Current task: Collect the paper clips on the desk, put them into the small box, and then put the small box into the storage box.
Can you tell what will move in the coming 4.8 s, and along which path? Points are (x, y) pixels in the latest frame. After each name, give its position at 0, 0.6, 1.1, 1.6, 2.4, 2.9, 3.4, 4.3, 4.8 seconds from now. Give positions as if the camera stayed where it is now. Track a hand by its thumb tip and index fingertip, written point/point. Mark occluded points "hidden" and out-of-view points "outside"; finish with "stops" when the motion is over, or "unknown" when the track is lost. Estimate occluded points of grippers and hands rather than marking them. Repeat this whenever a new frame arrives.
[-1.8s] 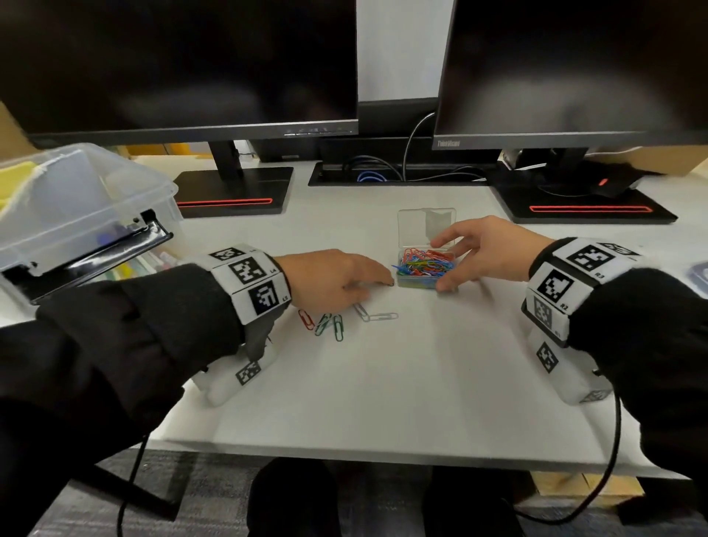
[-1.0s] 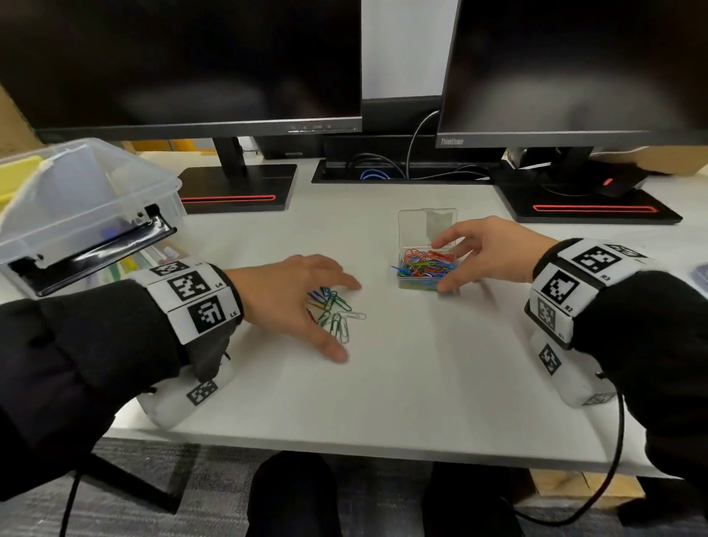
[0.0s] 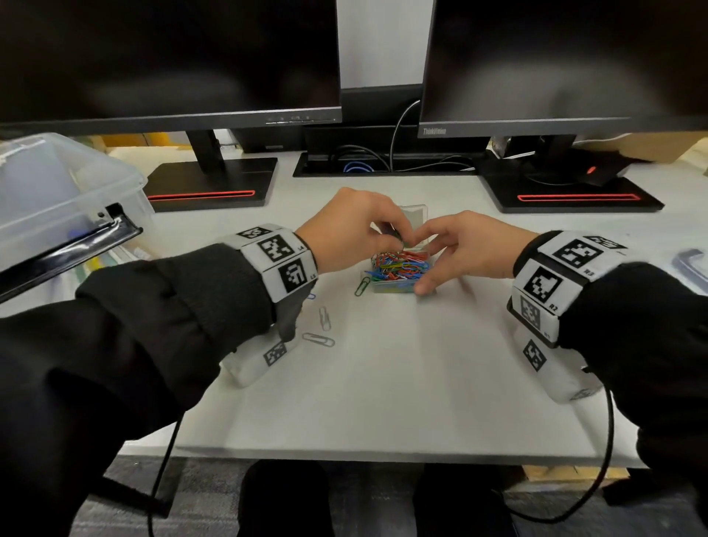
silver paper clip: (319, 339) (319, 339) (319, 339) (319, 339) (319, 339) (319, 339) (319, 339) (356, 283) (392, 309)
yellow paper clip: (285, 312) (285, 312) (285, 312) (294, 307) (308, 299) (336, 265) hidden hidden hidden
left hand: (401, 242)/(413, 235) (383, 235)/(403, 235) (371, 273)/(383, 281) (303, 320)/(313, 276) (302, 300)/(313, 292) (328, 272)/(340, 264) (348, 268)/(358, 267) (345, 280)/(358, 272) (372, 260)/(370, 258)
right hand: (413, 291)/(401, 247) (414, 292)/(402, 240) (415, 292)/(409, 249) (418, 298)/(410, 256) (412, 305)/(404, 261) (409, 307)/(401, 261) (409, 307)/(401, 261) (405, 306)/(398, 262) (399, 302)/(392, 257)

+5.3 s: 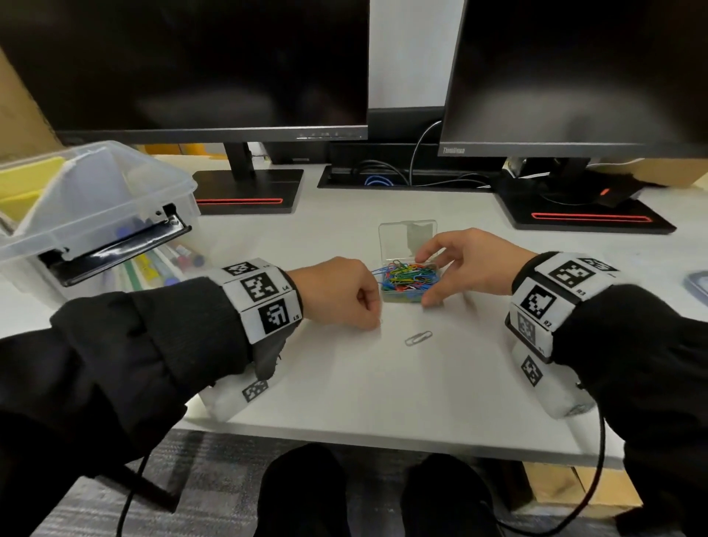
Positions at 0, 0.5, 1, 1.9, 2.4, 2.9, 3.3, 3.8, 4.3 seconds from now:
small clear paper clip box: (407, 280) (408, 268) (407, 265) (407, 270) (402, 268) stops
red paper clip: (292, 322) (292, 322) (292, 322) hidden hidden (325, 305) hidden hidden hidden
silver paper clip: (418, 338) (418, 338) (418, 338) (418, 338) (418, 338) (418, 338) (418, 338) (410, 285) (402, 234)
left hand: (375, 316)/(376, 318) (360, 316)/(359, 319) (301, 294)/(300, 293) (320, 305)/(326, 300) (403, 230)/(411, 229) (331, 303)/(318, 308) (415, 324)/(413, 317) (427, 328)/(422, 330) (402, 227)/(402, 219)
right hand: (418, 303)/(413, 263) (414, 290)/(415, 253) (412, 285)/(416, 248) (413, 288)/(416, 253) (408, 289)/(410, 253) (409, 282)/(412, 247) stops

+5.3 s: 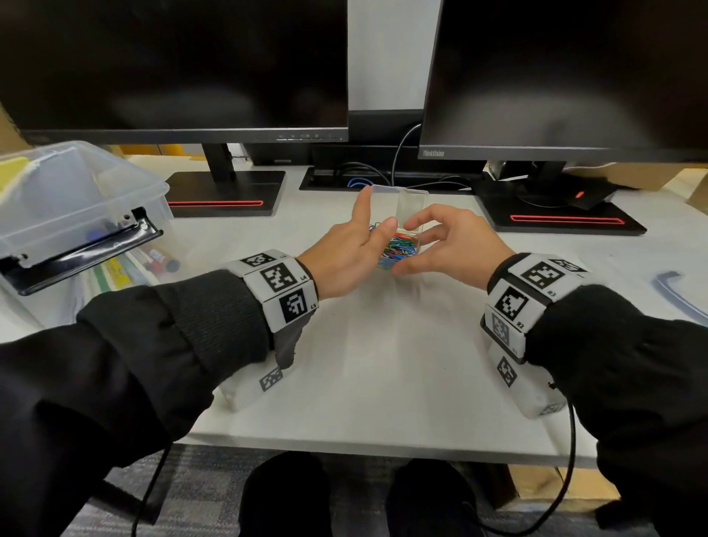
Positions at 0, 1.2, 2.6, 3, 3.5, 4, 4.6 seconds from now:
small clear paper clip box: (398, 245) (393, 234) (411, 236) (409, 234) (405, 255) (390, 252) (389, 248)
left hand: (394, 214)/(371, 179) (384, 188)/(379, 181) (394, 238)/(405, 210) (416, 253)/(416, 222) (425, 288)/(424, 227) (410, 296)/(400, 223) (410, 287)/(404, 217)
right hand: (389, 270)/(401, 228) (389, 257)/(422, 205) (413, 244)/(411, 217) (410, 252)/(404, 209) (415, 249)/(391, 224) (408, 251)/(380, 249) (399, 259)/(373, 248)

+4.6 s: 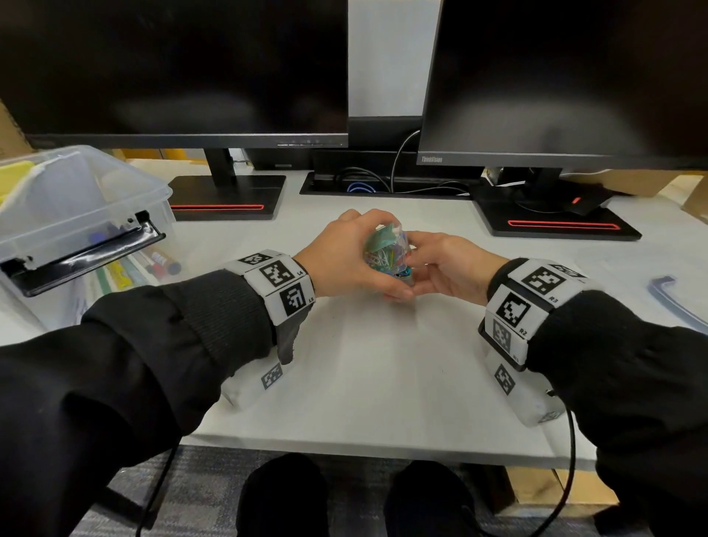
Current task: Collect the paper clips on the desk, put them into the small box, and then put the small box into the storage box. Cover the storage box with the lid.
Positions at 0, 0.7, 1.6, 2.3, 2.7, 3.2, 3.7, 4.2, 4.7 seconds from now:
left hand: (409, 291)/(403, 222) (406, 307)/(412, 220) unknown

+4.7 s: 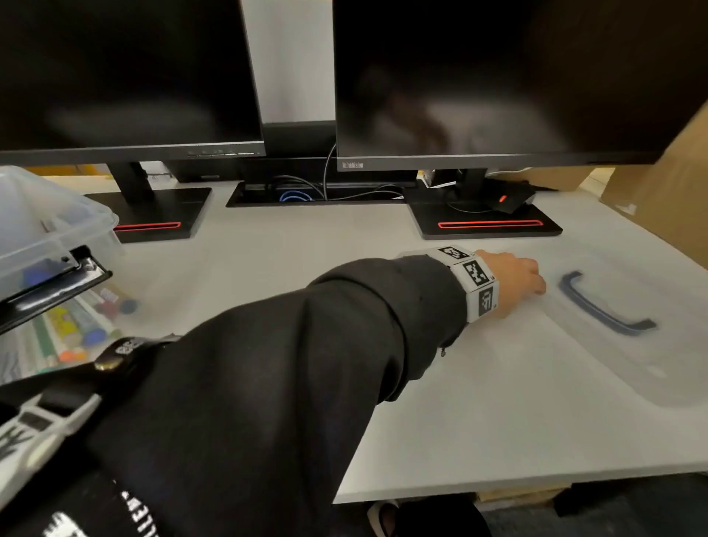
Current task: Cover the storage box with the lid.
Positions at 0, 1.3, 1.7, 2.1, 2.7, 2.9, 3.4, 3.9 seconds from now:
clear storage box with black latches: (53, 277) (53, 277) (53, 277) (53, 277) (53, 277) (53, 277) (39, 305) (51, 279)

